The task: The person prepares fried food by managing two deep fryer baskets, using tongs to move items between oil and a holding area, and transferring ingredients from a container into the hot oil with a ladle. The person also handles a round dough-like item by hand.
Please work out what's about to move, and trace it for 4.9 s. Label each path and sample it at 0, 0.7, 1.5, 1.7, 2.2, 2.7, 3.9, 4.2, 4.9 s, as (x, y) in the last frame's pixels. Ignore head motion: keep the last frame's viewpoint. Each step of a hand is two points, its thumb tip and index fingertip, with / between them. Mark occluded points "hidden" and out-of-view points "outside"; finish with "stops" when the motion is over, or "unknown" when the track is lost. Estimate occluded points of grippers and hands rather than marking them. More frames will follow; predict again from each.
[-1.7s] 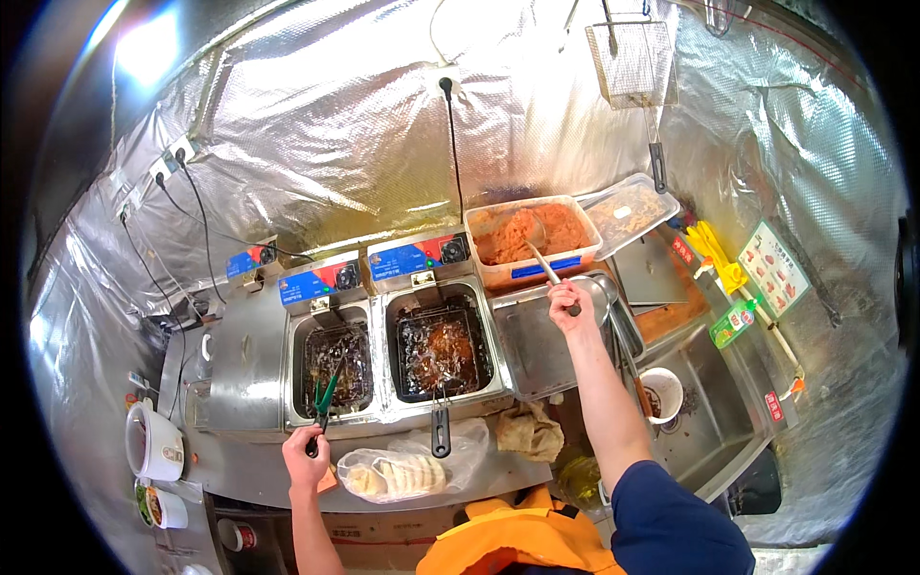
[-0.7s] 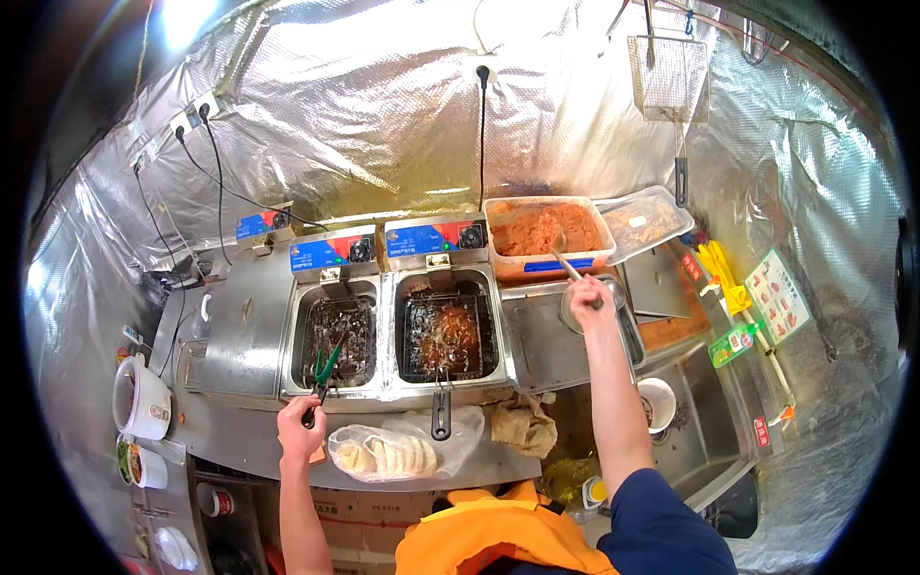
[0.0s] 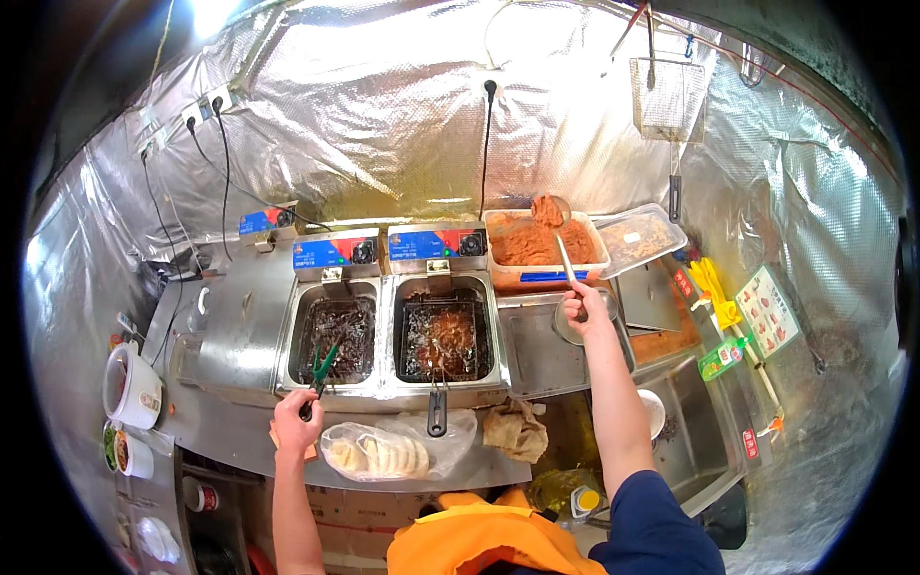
long-handled metal ladle: (561, 247) (483, 345) (488, 372) (492, 373) (486, 366) (453, 341) (468, 336) (467, 334) (476, 334)
scoop of orange marinated meat: (546, 211) (449, 312) (446, 351) (448, 355) (445, 344) (442, 336) stops
right hand: (572, 279)/(572, 285) (526, 418)/(525, 394) (537, 452)/(536, 428) (545, 449)/(540, 430) (547, 435)/(536, 419) (494, 416)/(498, 389) (531, 427)/(529, 397) (529, 429)/(528, 398) (531, 419)/(524, 403)

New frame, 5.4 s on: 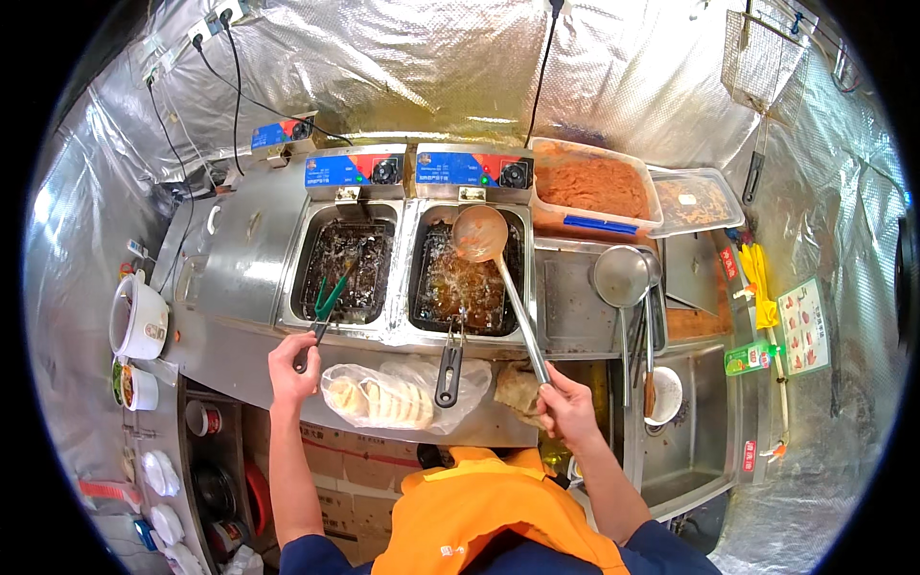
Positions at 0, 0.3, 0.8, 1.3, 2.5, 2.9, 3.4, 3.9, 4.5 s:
long-handled metal ladle: (507, 282) (515, 287) (654, 211) stops
green-handled tongs: (329, 296) (329, 296) (329, 296) (329, 296) (329, 296) (329, 296) (339, 288) (352, 255) (357, 257)
left hand: (311, 349)/(312, 342) (312, 347)/(314, 340) (313, 342)/(314, 335) (318, 343)/(316, 337) (326, 342)/(324, 339) (319, 347)/(319, 341) (336, 349)/(332, 346) (345, 351)/(337, 355) (337, 355)/(332, 349)
right hand: (538, 393)/(541, 363) (555, 390)/(550, 367) (673, 251)/(670, 247) (453, 374)/(445, 382) (484, 368)/(483, 376) (494, 379)/(491, 382) (329, 316)/(354, 307) (356, 273)/(382, 263) (360, 319)/(382, 285)

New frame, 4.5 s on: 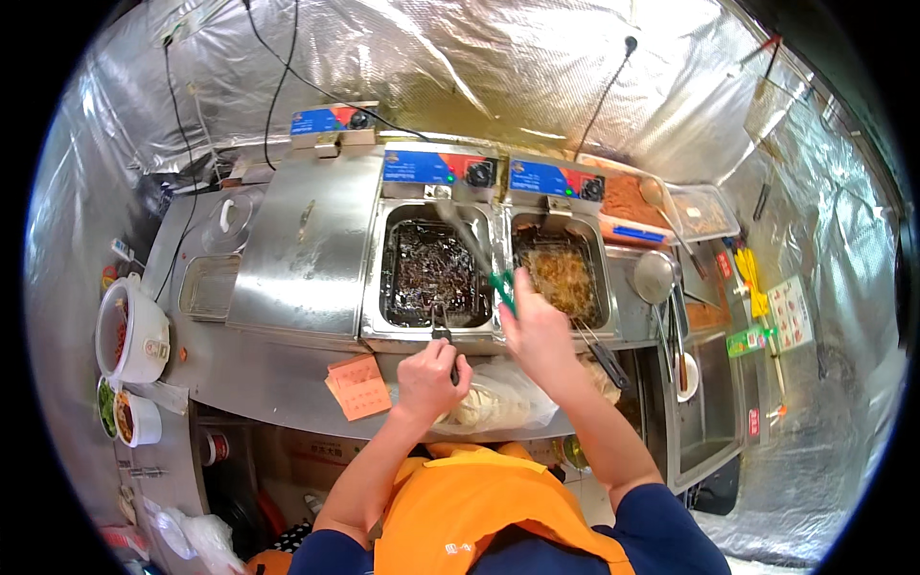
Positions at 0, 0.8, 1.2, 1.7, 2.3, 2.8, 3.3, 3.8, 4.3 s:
green-handled tongs: (482, 259) (531, 222) (531, 223) (547, 238) (601, 246) (603, 331) (722, 393) (706, 378) (668, 320)
wire fryer basket with black handle: (558, 279) (558, 279) (558, 279) (558, 279) (558, 279) (558, 279) (563, 284) (579, 280) (577, 282)
left hand: (460, 361)/(453, 356) (454, 360)/(449, 354) (452, 359)/(448, 354) (450, 358)/(445, 354) (453, 365)/(443, 355) (457, 396)/(456, 359) (568, 343)/(578, 353) (570, 338)/(576, 347) (568, 345)/(576, 355)
right hand: (499, 321)/(517, 286) (543, 222)/(553, 213) (544, 226)/(551, 221) (568, 250)/(570, 251) (625, 283)/(619, 276) (619, 358)/(620, 340) (716, 402)/(726, 394) (703, 391)/(716, 384) (667, 343)/(678, 330)

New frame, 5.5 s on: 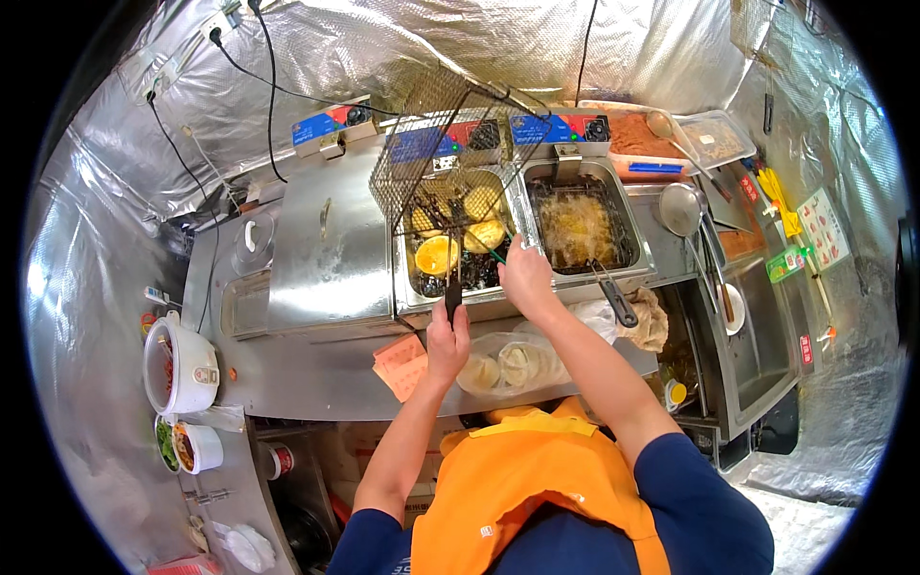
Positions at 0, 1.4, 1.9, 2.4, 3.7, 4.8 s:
green-handled tongs: (492, 252) (517, 264) (528, 248) (493, 263) (479, 223) (479, 223)
wire fryer basket with black handle: (448, 155) (462, 154) (467, 152) (466, 150) (454, 216) (447, 222)
clear plastic bag of buns: (515, 364) (515, 364) (515, 364) (515, 364) (527, 359) (549, 353)
golden fried bun: (484, 234) (485, 264) (487, 256) (487, 249) hidden hidden
golden fried bun: (437, 256) (437, 256) (437, 256) (430, 274) hidden hidden
left hand: (461, 308)/(458, 313) (479, 318)/(472, 307) (480, 318)/(474, 312) (479, 318)/(472, 313) (455, 245)/(480, 253) (500, 351)/(504, 359)
right hand: (506, 262)/(523, 241) (541, 282)/(558, 270) (561, 256)/(551, 240) (529, 278)/(518, 255) (536, 347)/(525, 351) (527, 376)/(528, 341)

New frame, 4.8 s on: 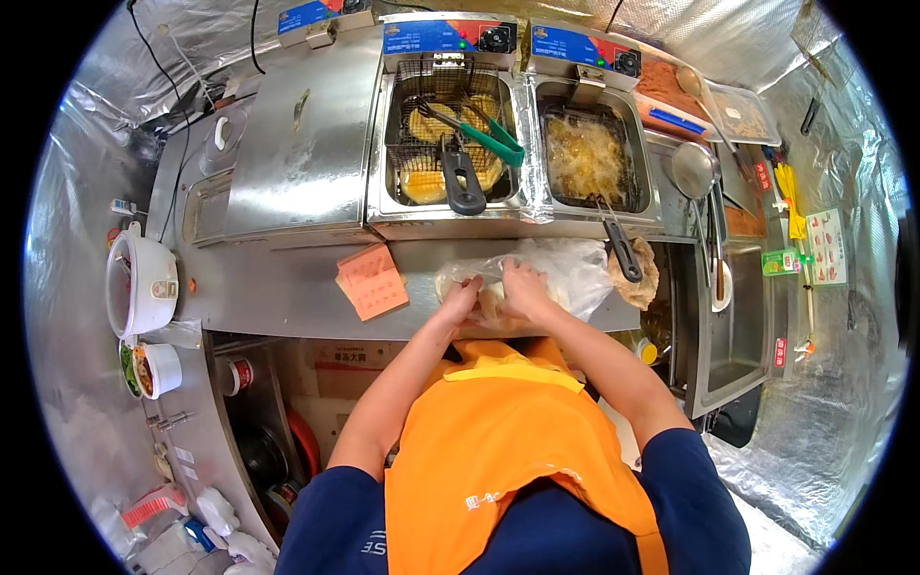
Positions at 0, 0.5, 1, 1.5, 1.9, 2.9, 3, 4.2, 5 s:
wire fryer basket with black handle: (438, 122) (438, 122) (438, 122) (438, 122) (438, 122) (447, 119) (448, 103) (456, 139) (452, 141)
round white dough bun: (494, 300) (493, 296) (456, 194) (451, 193) (420, 189) hidden hidden hidden hidden
stack of round white dough buns: (490, 305) (489, 306) (436, 288) (433, 304) (433, 274) hidden hidden hidden hidden
left hand: (476, 275)/(478, 285) (459, 274)/(498, 276) (424, 287)/(434, 275) (415, 304)/(430, 288) (400, 279)/(422, 258) (464, 140)/(485, 153) (466, 116)/(477, 123) (467, 224)/(464, 212) (466, 231)/(462, 217)
right hand: (502, 308)/(508, 270) (513, 286)/(539, 249) (478, 195)/(477, 188) (466, 187)/(469, 195) (456, 250)/(456, 246) (490, 196)/(492, 190) (493, 189)/(497, 182) (632, 261)/(630, 259) (623, 256)/(617, 258)

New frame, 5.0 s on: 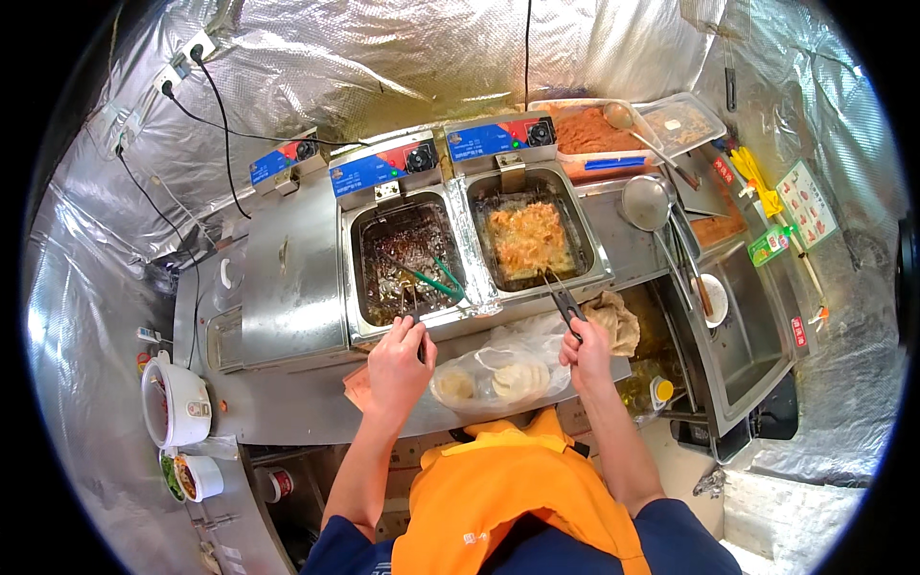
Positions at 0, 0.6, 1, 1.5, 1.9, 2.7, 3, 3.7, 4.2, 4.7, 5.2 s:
pair of dark chopsticks: hidden (684, 268) (671, 265) (708, 239) (632, 239) (572, 254) (570, 242) (570, 233) (565, 231) (580, 234) (571, 233)
left hand: (425, 339)/(420, 328) (406, 341)/(407, 330) (382, 345)/(383, 334) (393, 343)/(393, 333) (406, 341)/(405, 331) (419, 341)/(418, 330) stops
right hand: (575, 321)/(570, 325) (679, 302)/(669, 309) (668, 284)/(677, 293) (724, 246)/(726, 243) (639, 223)/(643, 223) (582, 245)/(576, 242) (568, 237)/(565, 234) (570, 235)/(562, 226) (590, 219)/(582, 214) (597, 223)/(591, 218) (576, 225)/(570, 219)

